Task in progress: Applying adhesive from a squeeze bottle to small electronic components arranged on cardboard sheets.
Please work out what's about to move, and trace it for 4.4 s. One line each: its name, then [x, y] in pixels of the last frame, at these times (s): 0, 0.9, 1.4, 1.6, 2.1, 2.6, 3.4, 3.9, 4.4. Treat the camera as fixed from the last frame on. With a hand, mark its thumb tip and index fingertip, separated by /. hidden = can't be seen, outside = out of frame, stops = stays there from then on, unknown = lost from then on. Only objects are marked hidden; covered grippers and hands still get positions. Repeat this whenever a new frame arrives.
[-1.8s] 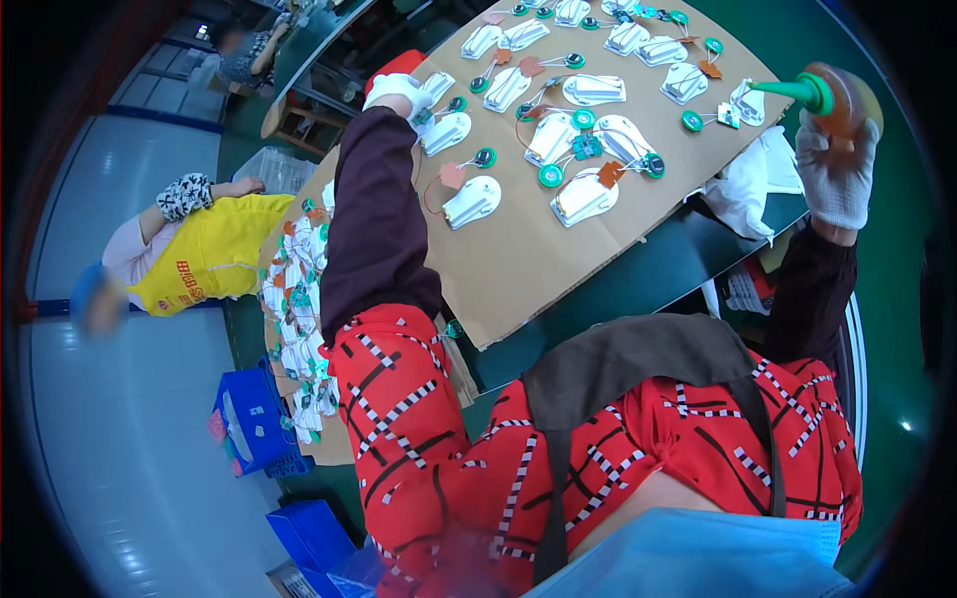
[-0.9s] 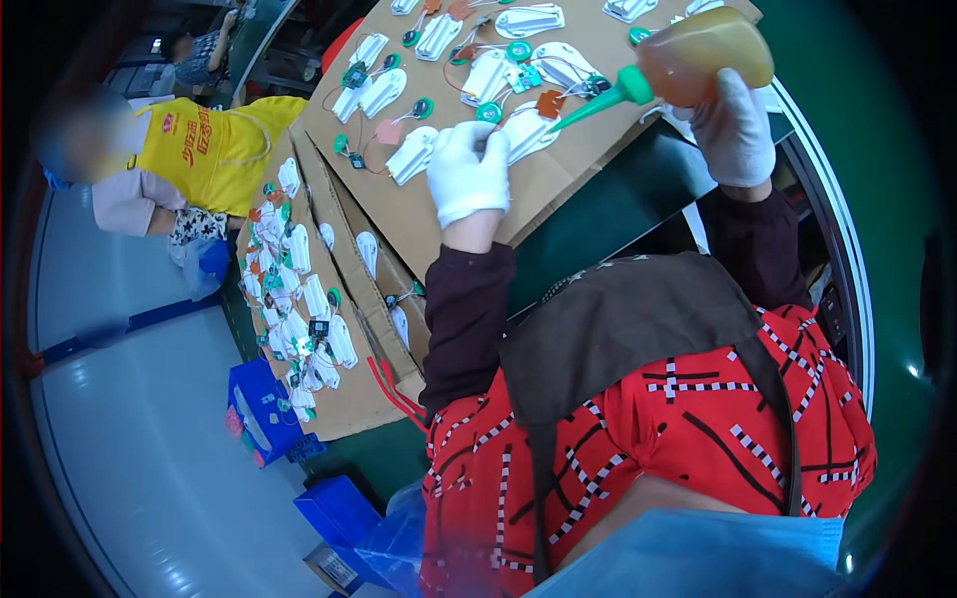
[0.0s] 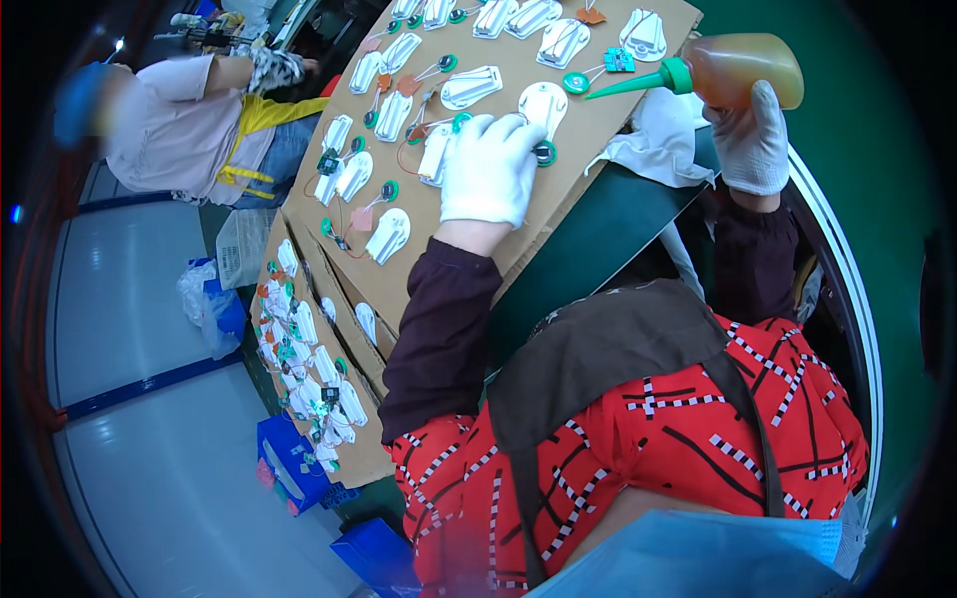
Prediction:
amber glue squeeze bottle with green nozzle: [736, 72] [692, 73] [706, 82] [708, 77] [633, 80] [626, 111] [627, 125] [645, 108] [656, 105]
white plastic housing with wired components: [540, 112] [547, 138] [546, 136] [543, 136] [554, 144] [554, 148] [549, 148] stops
left hand: [529, 155]/[540, 133] [504, 155]/[496, 146] [517, 160]/[513, 140] [517, 163]/[509, 150] [516, 169]/[511, 161] [516, 174]/[510, 168] stops
right hand: [760, 90]/[737, 55] [721, 86]/[694, 60] [728, 93]/[720, 59] [725, 68]/[694, 38] [640, 84]/[656, 41] [605, 165]/[643, 56] [623, 182]/[650, 69] [639, 134]/[654, 79] [662, 128]/[670, 83]

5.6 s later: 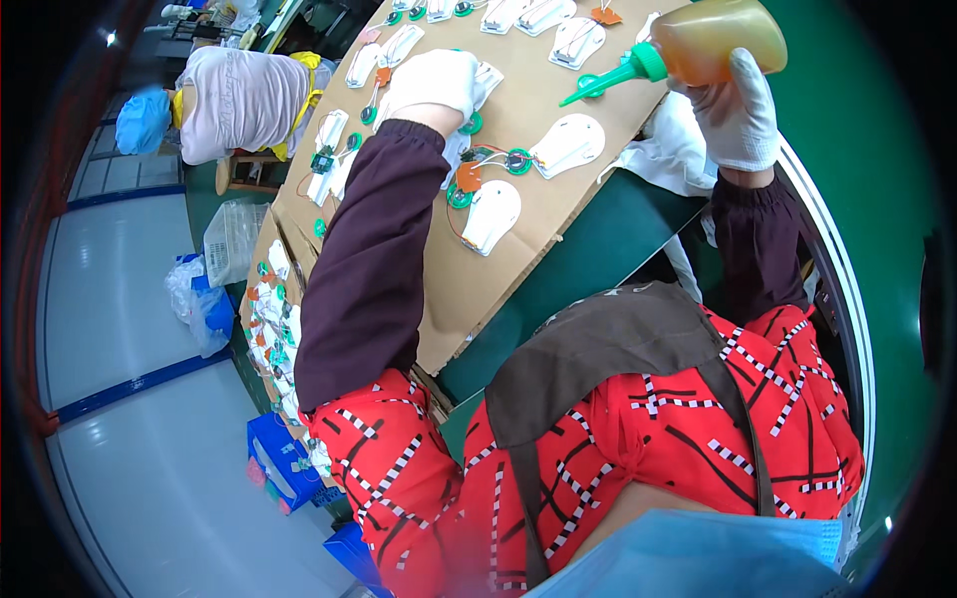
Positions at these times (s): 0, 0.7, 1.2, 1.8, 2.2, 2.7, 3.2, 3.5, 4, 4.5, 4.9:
amber glue squeeze bottle with green nozzle: [713, 42] [594, 8] [549, 19] [555, 17] [535, 25] [523, 27] [545, 22] [551, 23] [563, 18] [559, 8] [550, 10]
white plastic housing with wired components: [481, 82] [483, 91] [492, 95] [506, 91] [514, 79] stops
left hand: [481, 81]/[461, 77] [467, 72]/[463, 59] [467, 68]/[468, 64] [468, 73]/[471, 71] [476, 81]/[476, 85] [469, 86]/[468, 86] [486, 91]/[477, 85] [479, 86]/[470, 92] [481, 90]/[471, 97] stops
right hand: [743, 55]/[708, 25] [582, 8]/outside [541, 34]/outside [549, 33]/outside [515, 48]/outside [504, 49]/outside [527, 65]/outside [532, 58]/outside [557, 48]/outside [548, 4]/outside [532, 7]/outside

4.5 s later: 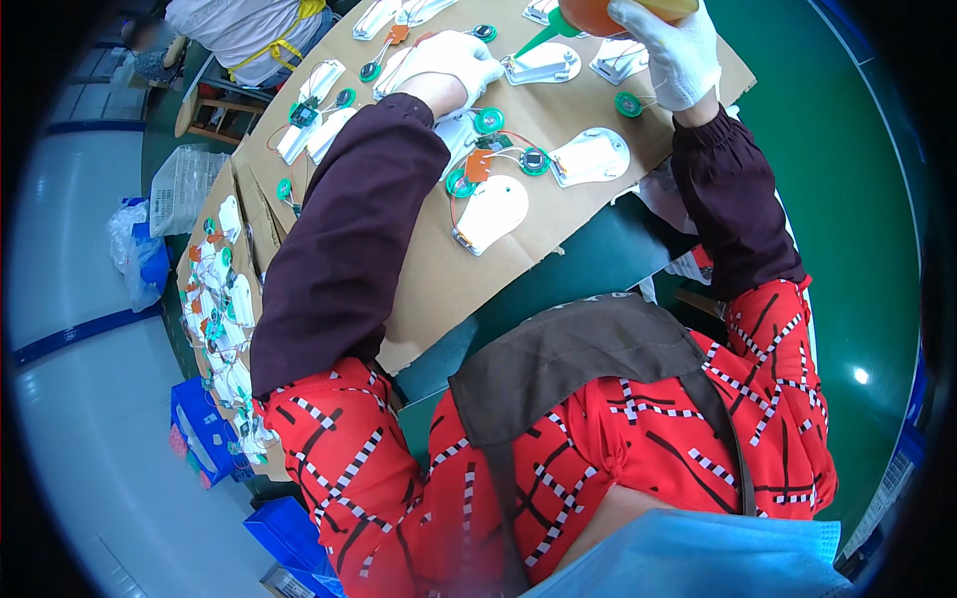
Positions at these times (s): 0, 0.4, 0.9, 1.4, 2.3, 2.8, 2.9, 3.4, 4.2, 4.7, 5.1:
amber glue squeeze bottle with green nozzle: [616, 10] [607, 9] [629, 22] [651, 23] [646, 27] [811, 113] [821, 117] outside outside outside outside
white plastic housing with wired components: [543, 64] [546, 63] [545, 62] [547, 64] [551, 61] [561, 59] stops
white plastic housing with wired components: [428, 7] [428, 7] [428, 7] [428, 7] [428, 7] [428, 7] [428, 7] [437, 5] [446, 18] stops
left hand: [496, 69]/[480, 73] [499, 71]/[482, 76] [501, 69]/[482, 73] [503, 73]/[486, 73] [505, 72]/[486, 72] [450, 41]/[441, 28] [424, 25]/[424, 14] outside [434, 6]/[420, 8] outside outside
right hand: [612, 3]/outside [596, 1]/outside [610, 36]/outside [643, 28]/outside [625, 47]/outside [832, 133]/[804, 102] [840, 141]/[815, 106] [769, 9]/outside outside outside outside

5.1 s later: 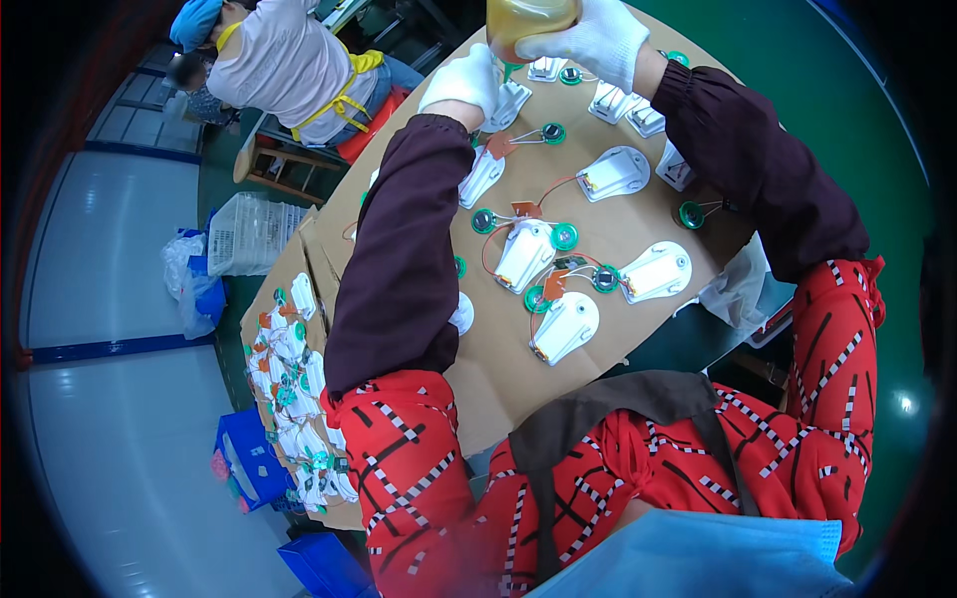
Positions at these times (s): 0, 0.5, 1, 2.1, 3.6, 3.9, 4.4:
amber glue squeeze bottle with green nozzle: [529, 21] [533, 35] [561, 39] [634, 46] [477, 32] [507, 31] [463, 45]
white plastic housing with wired components: [507, 105] [513, 107] [517, 111] [516, 116] [507, 130] stops
white plastic housing with wired components: hidden hidden hidden hidden [453, 113] [462, 109] [474, 111]
left hand: [495, 71]/[481, 66] [521, 97]/[493, 69] [525, 98]/[495, 69] [525, 101]/[488, 70] [447, 114]/[438, 106] [455, 113]/[439, 109] [440, 111]/[434, 109]
right hand: [516, 53]/[507, 0] [514, 61]/[509, 11] [552, 63]/outside [634, 41]/outside [464, 10]/outside outside [452, 62]/[466, 12]

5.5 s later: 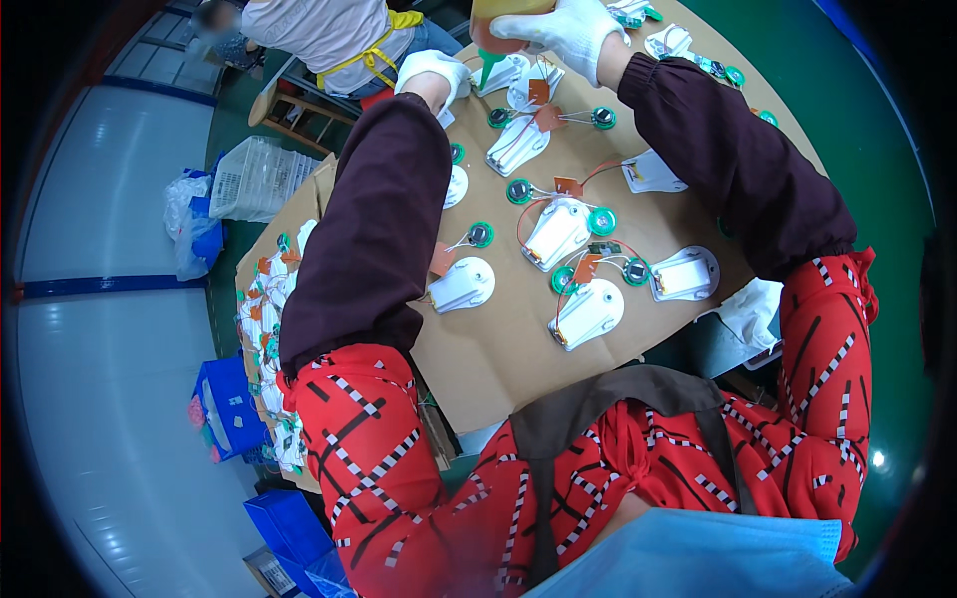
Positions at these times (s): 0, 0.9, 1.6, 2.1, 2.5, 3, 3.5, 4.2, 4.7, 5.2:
amber glue squeeze bottle with green nozzle: [508, 21] [505, 18] [511, 21] [688, 90] [795, 178] [862, 271] [819, 256] [781, 214] [738, 166] [717, 156]
white plastic housing with wired components: [501, 73] [504, 75] [507, 77] [508, 91] stops
white plastic housing with wired components: [715, 168] [715, 168] [715, 168] [715, 168] [715, 168] [715, 168] [701, 169] [670, 149] [667, 153] [669, 163]
left hand: [467, 71]/[464, 72] [469, 69]/[463, 72] [467, 75]/[464, 73] [475, 69]/[474, 68] [443, 69]/[442, 57] [488, 49]/[487, 34] [678, 143]/[662, 128] [630, 134]/[623, 113] [621, 130]/[620, 122] [629, 134]/[631, 126]
right hand: [491, 29]/outside [494, 19]/outside [499, 25]/outside outside unknown

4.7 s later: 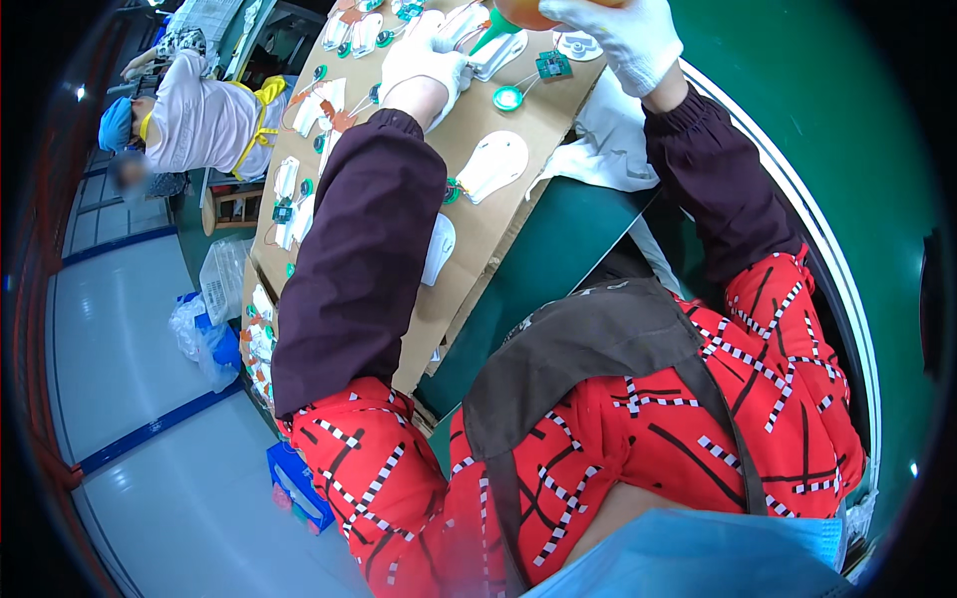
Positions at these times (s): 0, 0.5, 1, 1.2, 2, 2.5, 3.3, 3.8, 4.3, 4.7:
amber glue squeeze bottle with green nozzle: [550, 9] [518, 17] [541, 23] [544, 21] [560, 15] [824, 37] [801, 70] [788, 67] [770, 60] [771, 68]
white plastic housing with wired components: [579, 42] [579, 42] [579, 42] [579, 42] [579, 42] [579, 42] [594, 23] [555, 17] [566, 18] [576, 27]
left hand: [455, 63]/[451, 56] [455, 62]/[456, 53] [457, 68]/[456, 57] [459, 64]/[457, 56] [459, 63]/[456, 58] [453, 67]/[455, 51] [556, 19]/[538, 15] [563, 57]/[517, 50] [540, 36]/outside [550, 32]/[542, 28]
right hand: [537, 5]/outside [509, 18]/outside [530, 22]/outside [536, 14]/outside [550, 3]/outside [856, 74]/[816, 26] [824, 90]/[792, 55] [814, 87]/[781, 56] [797, 78]/[763, 50] [794, 85]/[761, 54]

